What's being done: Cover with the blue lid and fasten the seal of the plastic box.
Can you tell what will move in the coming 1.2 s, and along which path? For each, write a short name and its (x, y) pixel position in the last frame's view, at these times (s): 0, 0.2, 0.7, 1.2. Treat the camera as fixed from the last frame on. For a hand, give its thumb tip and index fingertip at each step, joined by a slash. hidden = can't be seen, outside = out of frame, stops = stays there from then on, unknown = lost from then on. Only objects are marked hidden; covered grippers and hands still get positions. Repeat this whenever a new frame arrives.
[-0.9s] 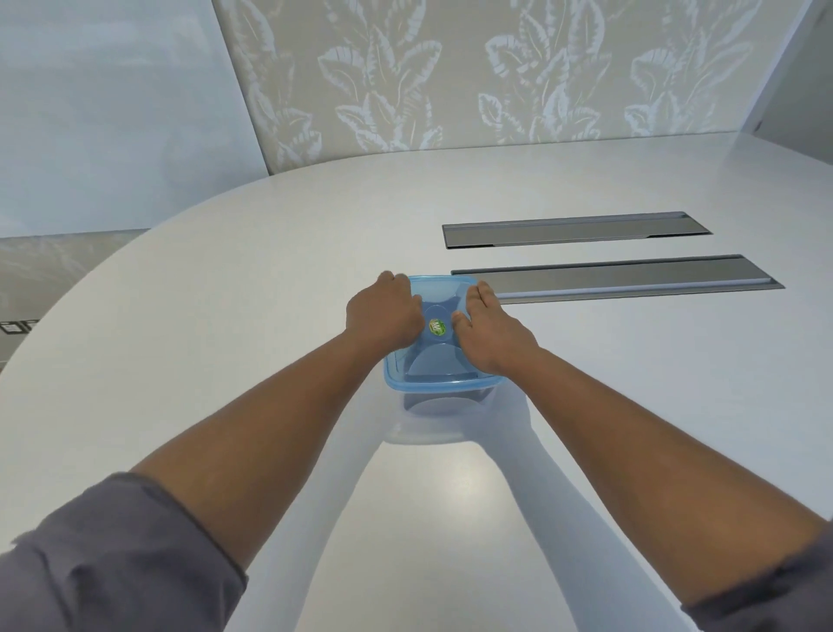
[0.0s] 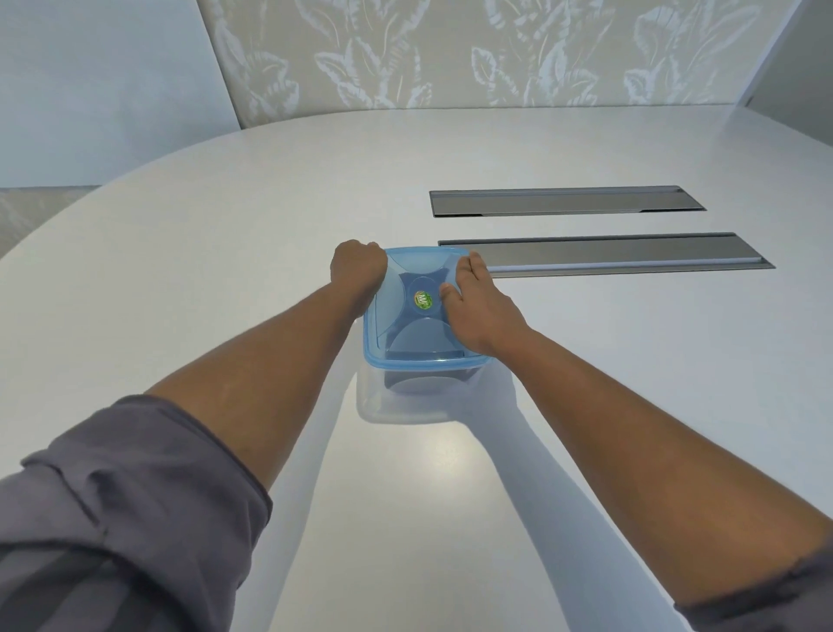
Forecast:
left hand: (369, 252)/(372, 262) (368, 243)/(374, 249) (391, 274)/(385, 270) (382, 304)/(383, 280)
right hand: (448, 283)/(465, 258) (448, 281)/(465, 256) (456, 280)/(470, 275) (466, 297)/(468, 273)

